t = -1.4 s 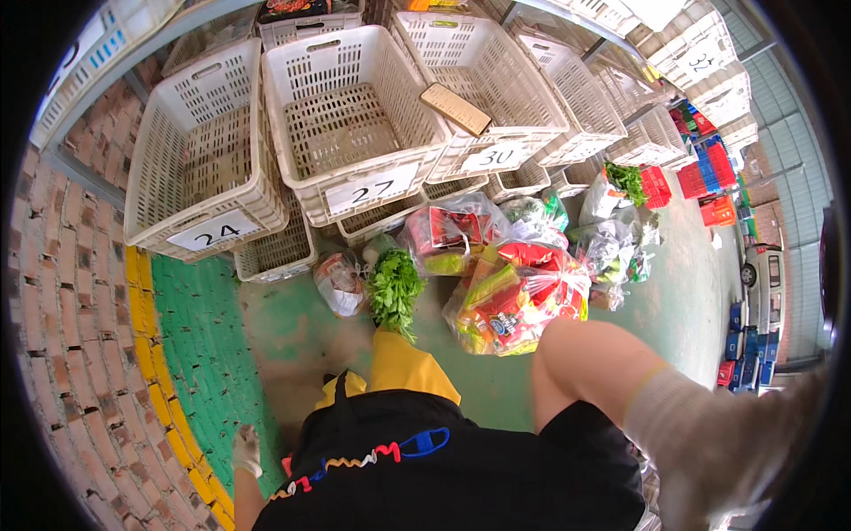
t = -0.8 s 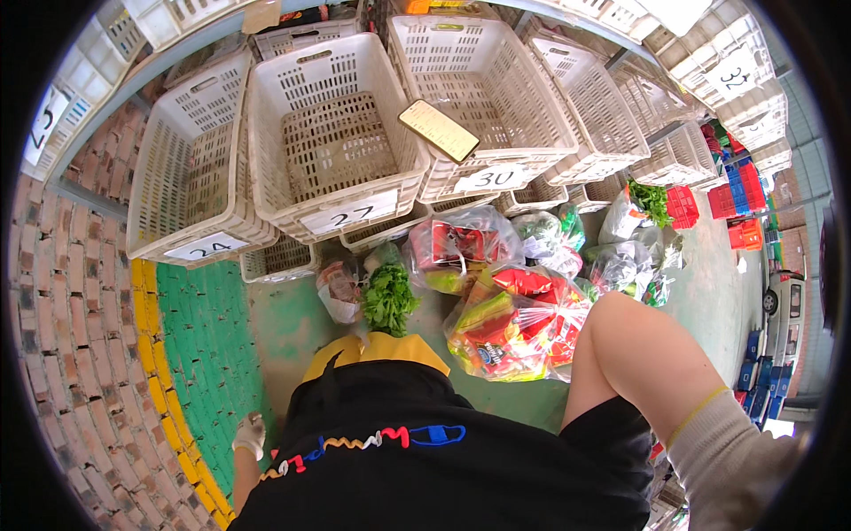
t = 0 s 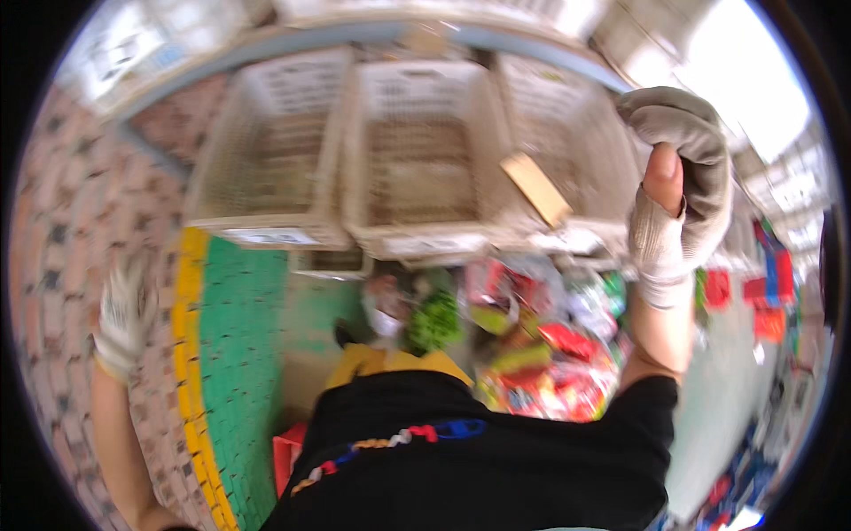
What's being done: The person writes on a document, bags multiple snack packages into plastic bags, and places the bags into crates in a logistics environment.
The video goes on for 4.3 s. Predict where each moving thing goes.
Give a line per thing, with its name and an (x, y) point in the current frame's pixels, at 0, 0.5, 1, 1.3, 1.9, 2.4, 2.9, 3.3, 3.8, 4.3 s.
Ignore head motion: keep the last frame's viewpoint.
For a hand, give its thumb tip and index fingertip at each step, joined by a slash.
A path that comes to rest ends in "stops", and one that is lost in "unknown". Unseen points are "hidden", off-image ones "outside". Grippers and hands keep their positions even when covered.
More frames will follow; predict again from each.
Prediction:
white plastic crate labeled 23 with snacks: (144, 46) (123, 134) (106, 424) outside (248, 392) (261, 385) (291, 472) stops
clear plastic bag: hidden hidden hidden hidden hidden hidden hidden hidden (717, 84) (496, 406)
left hand: (139, 287)/(146, 257) (111, 59)/(122, 31) (122, 459)/(108, 448) outside (298, 517)/(298, 517) (304, 467)/(298, 461) (347, 455)/(348, 454) (314, 439)/(315, 438) (345, 445)/(338, 439) (505, 426)/(495, 362)
right hand: (652, 152)/(645, 131) outside unknown

